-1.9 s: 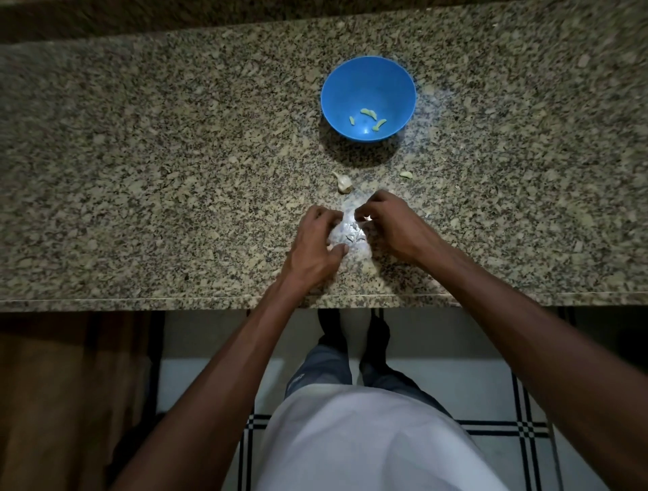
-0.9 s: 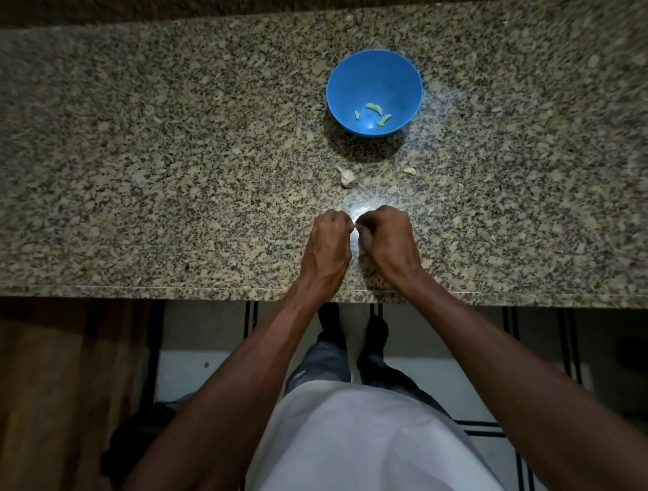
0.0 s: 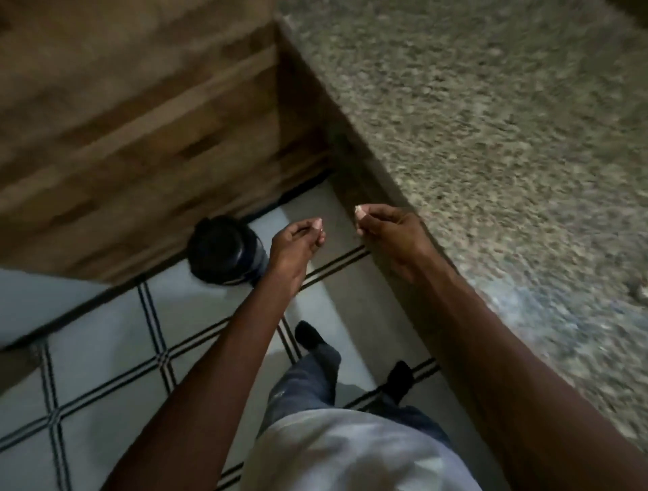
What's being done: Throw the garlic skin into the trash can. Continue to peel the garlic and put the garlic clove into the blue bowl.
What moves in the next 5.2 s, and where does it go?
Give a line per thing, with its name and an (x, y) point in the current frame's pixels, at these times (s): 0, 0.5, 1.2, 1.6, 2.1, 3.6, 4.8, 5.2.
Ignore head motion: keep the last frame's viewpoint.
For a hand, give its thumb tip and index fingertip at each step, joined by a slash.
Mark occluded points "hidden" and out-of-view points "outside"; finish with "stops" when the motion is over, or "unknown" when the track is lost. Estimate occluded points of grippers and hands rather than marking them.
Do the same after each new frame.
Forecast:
partial white garlic bulb: outside outside outside outside outside outside (644, 288) outside
bunch of papery garlic skins: (358, 211) (173, 211) (168, 238) hidden hidden hidden hidden hidden
left hand: (321, 229)/(322, 224) (162, 245)/(164, 242) (172, 259)/(172, 260) (201, 255)/(200, 259) (194, 249)/(200, 248) (627, 302)/(632, 276) outside outside
right hand: (358, 217)/(355, 216) (178, 215)/(175, 217) (174, 241)/(173, 243) (205, 249)/(201, 247) (211, 238)/(220, 236) outside outside outside

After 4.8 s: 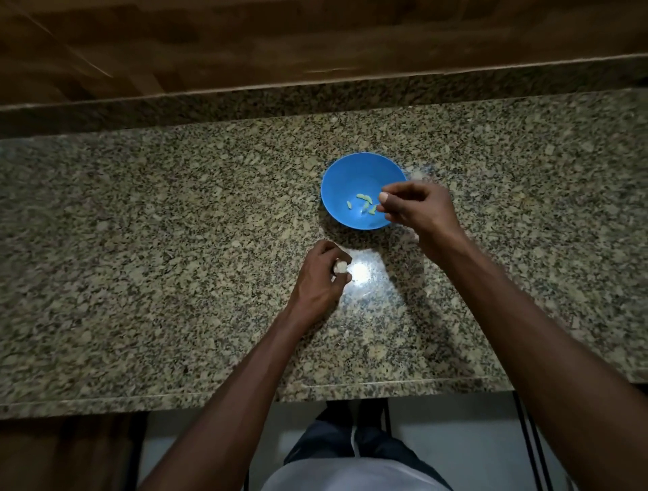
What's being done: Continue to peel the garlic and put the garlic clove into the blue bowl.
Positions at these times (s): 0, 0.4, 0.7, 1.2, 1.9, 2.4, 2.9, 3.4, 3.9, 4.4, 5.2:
partial white garlic bulb: (341, 267) (352, 263) (363, 266) (367, 266) (380, 274) (373, 266) (358, 271) (340, 276) stops
small garlic clove: hidden hidden hidden hidden hidden (345, 272) (362, 275) hidden hidden hidden (369, 279)
left hand: (349, 275)/(349, 262) (346, 264)/(346, 258) (360, 272)/(358, 263) (358, 274)/(355, 268) (369, 275)/(364, 269) (345, 274)/(341, 268) (363, 278)/(358, 275) (368, 300)/(364, 283) (365, 297)/(361, 279) (365, 291)/(363, 278) (360, 284)/(370, 276)
right hand: (383, 199)/(386, 194) (383, 265)/(380, 259) (366, 272)/(366, 267) (369, 271)/(365, 263) (371, 280)/(370, 269) (368, 263)/(365, 261) (367, 274)/(364, 273) (393, 282)/(395, 293) (393, 287)/(394, 288) (384, 275)/(386, 271) (369, 281)/(373, 287)

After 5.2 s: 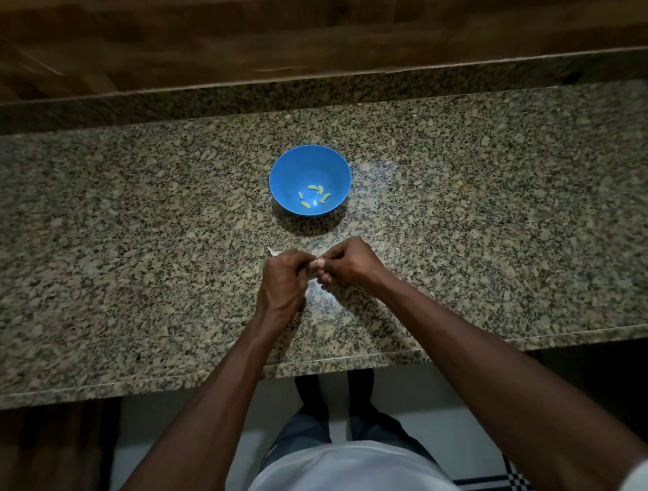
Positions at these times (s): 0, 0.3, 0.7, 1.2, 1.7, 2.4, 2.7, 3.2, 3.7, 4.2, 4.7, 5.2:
small garlic clove: (316, 262) (310, 262) (305, 254) (305, 259) (307, 261) (304, 253) (296, 250) (296, 250) (302, 250) (308, 252) (309, 253) (314, 261)
left hand: (307, 267)/(316, 259) (298, 264)/(310, 261) (297, 254)/(299, 251) (298, 259)/(301, 255) (304, 260)/(303, 262) (302, 256)/(304, 258) (295, 251)/(296, 253) (300, 254)/(294, 251) (301, 253)/(291, 241) (296, 252)/(303, 247) (293, 255)/(303, 258) (300, 261)/(298, 258)
right hand: (315, 263)/(321, 269) (307, 260)/(316, 269) (307, 253)/(309, 260) (307, 261)/(306, 270) (306, 263)/(313, 275) (309, 254)/(308, 263) (314, 263)/(312, 263) (323, 258)/(319, 258) (303, 249)/(307, 251) (315, 255)/(309, 258) (314, 249)/(316, 256) (319, 263)/(320, 263)

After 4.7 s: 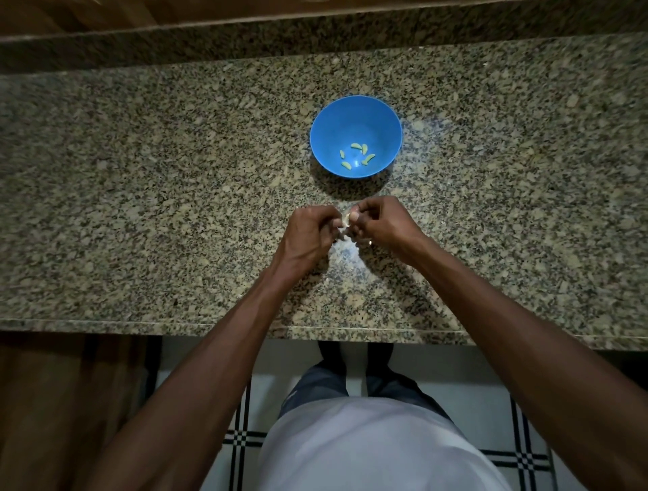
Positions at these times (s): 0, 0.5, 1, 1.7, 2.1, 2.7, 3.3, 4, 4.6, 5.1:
left hand: (329, 220)/(339, 224) (336, 226)/(334, 223) (347, 230)/(343, 222) (334, 222)/(333, 223) (330, 215)/(329, 220) (338, 214)/(338, 209) (341, 214)/(346, 213) (337, 222)/(340, 219) (337, 220)/(342, 218) (331, 220)/(330, 220)
right hand: (352, 215)/(353, 223) (355, 231)/(356, 231) (350, 226)/(350, 225) (339, 226)/(342, 220) (342, 219)/(336, 214) (349, 210)/(347, 210) (354, 204)/(349, 206) (345, 218)/(350, 208) (346, 216)/(347, 210) (357, 222)/(355, 217)

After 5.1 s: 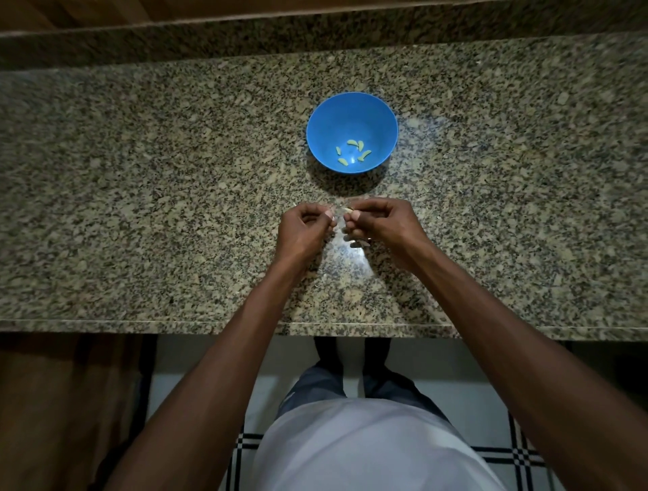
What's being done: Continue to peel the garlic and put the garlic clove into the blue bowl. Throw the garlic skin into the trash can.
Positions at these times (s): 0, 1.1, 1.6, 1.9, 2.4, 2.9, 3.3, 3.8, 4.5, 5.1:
small garlic clove: (348, 212) (375, 197) (375, 197) (375, 197) (375, 197) (375, 197) (375, 197) (375, 197) hidden hidden
bunch of papery garlic skins: (356, 244) (356, 244) (356, 244) (352, 251) (349, 248) (348, 240) (350, 239) (347, 242) (196, 296) outside
left hand: (328, 216)/(327, 215) (309, 215)/(300, 202) (319, 226)/(330, 210) (329, 247)/(347, 223) (340, 253)/(345, 226) (345, 247)/(338, 225) (345, 246)/(338, 220) (338, 243)/(341, 246) (199, 312)/(197, 309) outside
right hand: (354, 217)/(352, 213) (365, 223)/(357, 214) (366, 240)/(357, 225) (369, 256)/(358, 252) (358, 254)/(355, 249) (361, 243)/(361, 226) (369, 238)/(361, 216) (356, 245)/(355, 252) (199, 301)/(204, 309) outside

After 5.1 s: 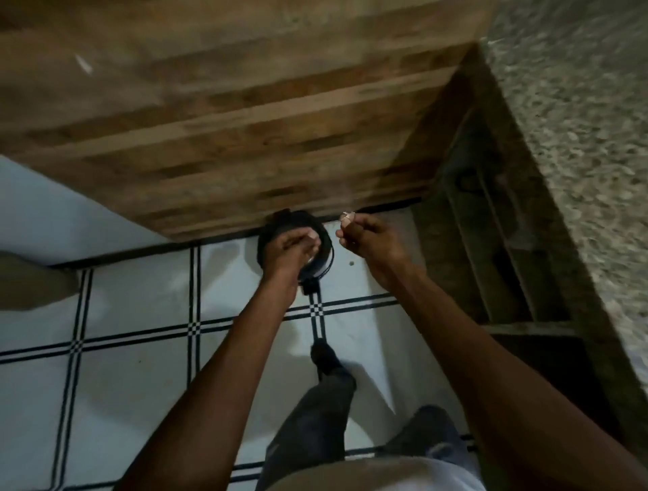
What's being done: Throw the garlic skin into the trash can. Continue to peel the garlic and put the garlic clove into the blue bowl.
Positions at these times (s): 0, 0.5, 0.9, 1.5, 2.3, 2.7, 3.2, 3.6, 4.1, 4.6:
bunch of papery garlic skins: (346, 219) (282, 224) (286, 230) (288, 240) hidden hidden hidden hidden hidden hidden
left hand: (315, 239)/(314, 235) (264, 244)/(262, 240) (276, 246)/(275, 243) (278, 246)/(274, 246) (314, 210)/(315, 213) (440, 161)/(441, 162) outside outside outside outside
right hand: (345, 228)/(340, 227) (280, 228)/(282, 231) (285, 231)/(284, 237) (294, 241)/(292, 241) (324, 210)/(324, 217) (492, 183)/(498, 178) outside outside outside outside

